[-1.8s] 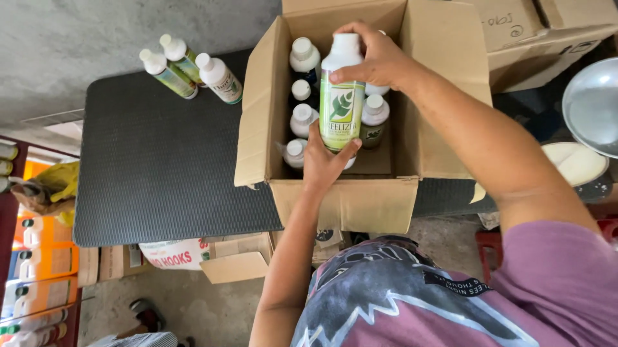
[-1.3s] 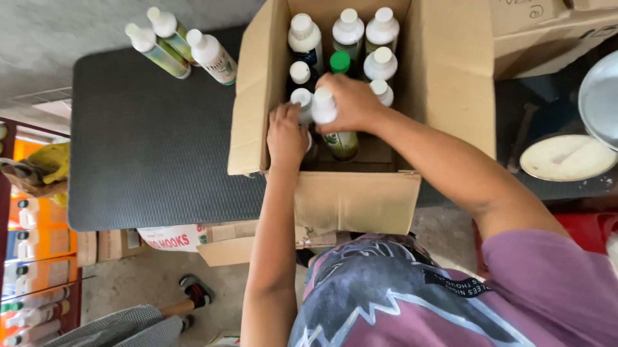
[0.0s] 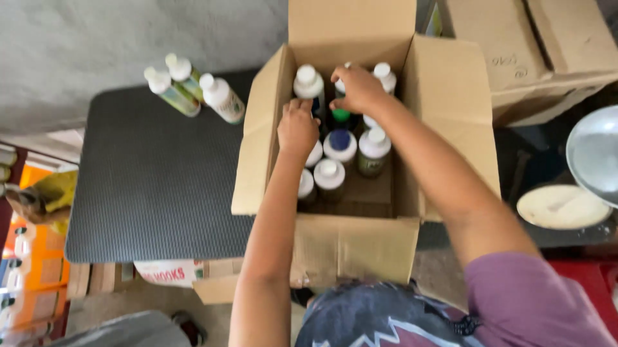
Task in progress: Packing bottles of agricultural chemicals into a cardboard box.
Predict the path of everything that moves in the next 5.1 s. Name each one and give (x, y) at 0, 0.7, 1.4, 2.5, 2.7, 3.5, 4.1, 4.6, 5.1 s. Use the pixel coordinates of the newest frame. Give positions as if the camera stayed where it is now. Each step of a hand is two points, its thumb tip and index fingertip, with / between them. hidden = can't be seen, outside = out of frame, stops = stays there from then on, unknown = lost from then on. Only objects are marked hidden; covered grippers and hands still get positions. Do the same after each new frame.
left hand: (318, 121)/(312, 99) (317, 118)/(314, 100) (346, 119)/(340, 92) (342, 151)/(349, 117) (338, 153)/(350, 121) (341, 150)/(349, 118) (349, 150)/(351, 120) (307, 154)/(288, 125) unknown
right hand: (333, 108)/(336, 80) (346, 115)/(340, 96) (367, 107)/(367, 74) (375, 107)/(372, 89) (368, 113)/(377, 90) (372, 135)/(376, 109) (366, 137)/(380, 116) (373, 145)/(384, 118) (330, 163)/(328, 138)

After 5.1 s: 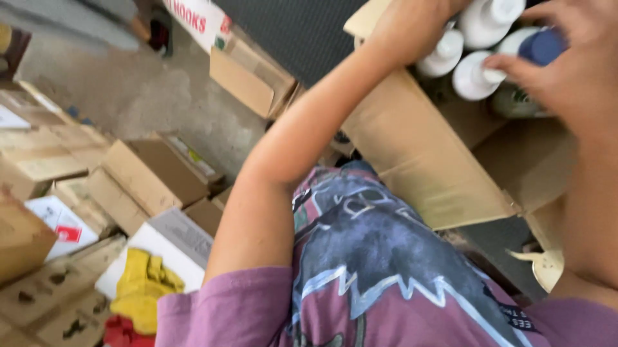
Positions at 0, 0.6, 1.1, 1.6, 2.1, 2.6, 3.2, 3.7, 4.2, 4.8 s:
white Thor bottle: outside outside outside outside outside outside outside outside outside (582, 142)
right hand: (501, 68)/(536, 29) (396, 13)/outside outside outside outside outside outside outside outside (587, 150)/outside

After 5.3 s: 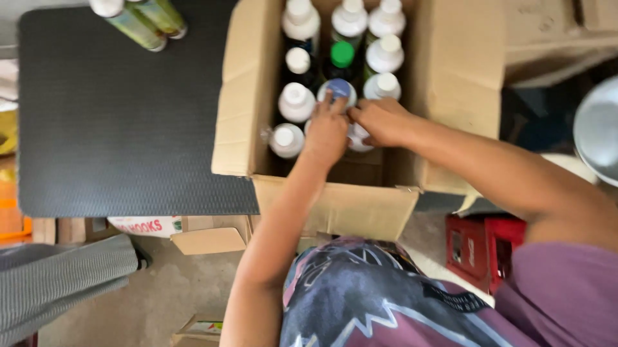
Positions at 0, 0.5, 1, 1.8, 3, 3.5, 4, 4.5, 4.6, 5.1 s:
white Thor bottle: (360, 137) (353, 149) (348, 144) stops
white bottle with lime-green label: (130, 23) (130, 23) (130, 23) (130, 23) (130, 23) (130, 23) (67, 26) (40, 77) (42, 101) (86, 207)
left hand: (347, 141)/(346, 121) (337, 143)/(334, 131) (280, 171)/(272, 147) (168, 225)/(148, 207) (134, 152)/(118, 128) (158, 169)/(156, 143) (160, 167)/(157, 142) (163, 165)/(152, 135) (161, 160)/(138, 130) (130, 207)/(169, 201)
right hand: (367, 143)/(354, 118) (347, 152)/(344, 128) (282, 175)/(277, 152) (162, 235)/(145, 223) (128, 145)/(115, 124) (121, 67)/(95, 23) (124, 28)/(103, 0) (102, 82)/(98, 65) (98, 100)/(99, 82) (91, 154)/(122, 141)

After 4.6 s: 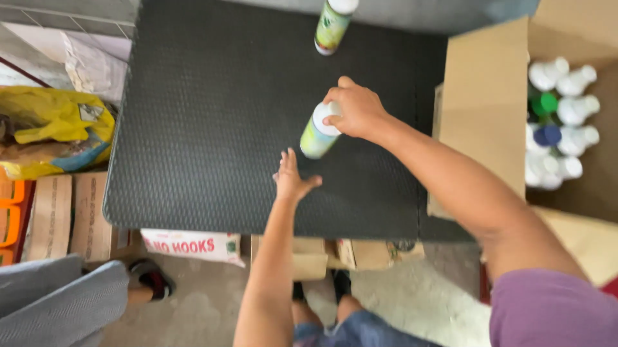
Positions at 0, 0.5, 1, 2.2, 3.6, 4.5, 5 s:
white bottle with lime-green label: (322, 129) (393, 238) (480, 289) outside (588, 213) (610, 226) outside
left hand: (319, 184)/(293, 149) (362, 247)/(382, 238) (431, 280)/(477, 299) outside (580, 216)/(569, 205) outside/(613, 218) outside
right hand: (327, 125)/(328, 104) (408, 199)/(419, 183) (548, 275)/(511, 243) outside outside outside (599, 244)/(598, 225)

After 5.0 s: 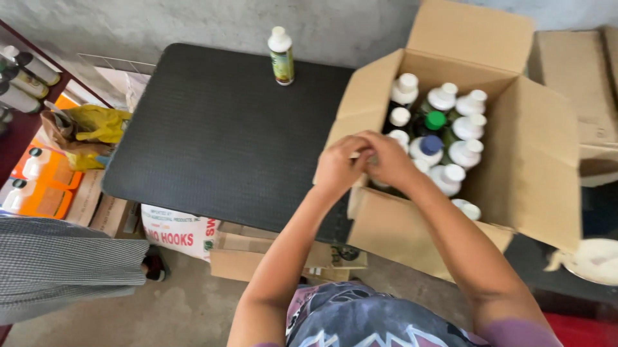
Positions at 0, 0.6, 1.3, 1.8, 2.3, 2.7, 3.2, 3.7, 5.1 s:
white bottle with lime-green label: (281, 57) (281, 57) (287, 33) (286, 49) (289, 101) (335, 118) (417, 132) (461, 160) (421, 202)
left hand: (369, 153)/(369, 147) (274, 147)/(273, 143) (280, 152)/(274, 144) (279, 147)/(273, 139) (276, 131)/(294, 128) (328, 164)/(323, 139) (396, 182)/(379, 144) (438, 192)/(429, 155) (417, 203)/(416, 190)
right hand: (363, 160)/(356, 140) (276, 153)/(271, 145) (288, 40)/(298, 0) (292, 59)/(297, 34) (298, 105)/(302, 64) (341, 102)/(350, 61) (438, 108)/(447, 81) (444, 167)/(477, 116) (420, 201)/(423, 189)

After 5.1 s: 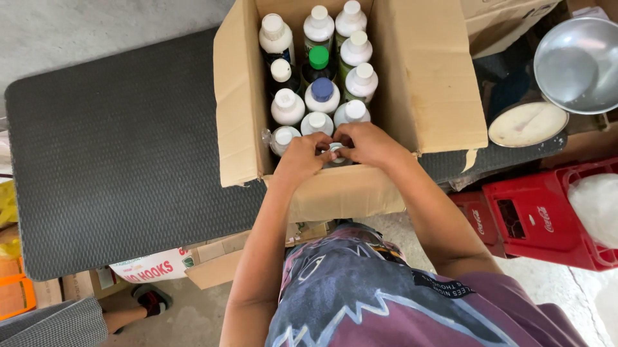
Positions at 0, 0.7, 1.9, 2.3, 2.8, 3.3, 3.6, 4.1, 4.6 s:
white bottle with lime-green label: (337, 153) (338, 154) (340, 152) (335, 154) (334, 151) (308, 93) (261, 36) (304, 20) (318, 40)
dark bottle with green cap and yellow label: (319, 66) (319, 66) (319, 66) (319, 66) (308, 71) (305, 67) (313, 47) (384, 51) (377, 68)
left hand: (335, 156)/(330, 143) (335, 158)/(331, 144) (331, 147)/(327, 132) (329, 164)/(338, 139) (333, 166)/(336, 146) (302, 97)/(286, 73) (258, 34)/(234, 9) (303, 1)/outside (318, 46)/(318, 25)
right hand: (339, 153)/(338, 140) (340, 153)/(337, 138) (358, 126)/(353, 115) (347, 58)/(335, 50) (309, 80)/(299, 50) (307, 79)/(305, 55) (311, 41)/(323, 16) (391, 23)/outside (382, 72)/(407, 28)

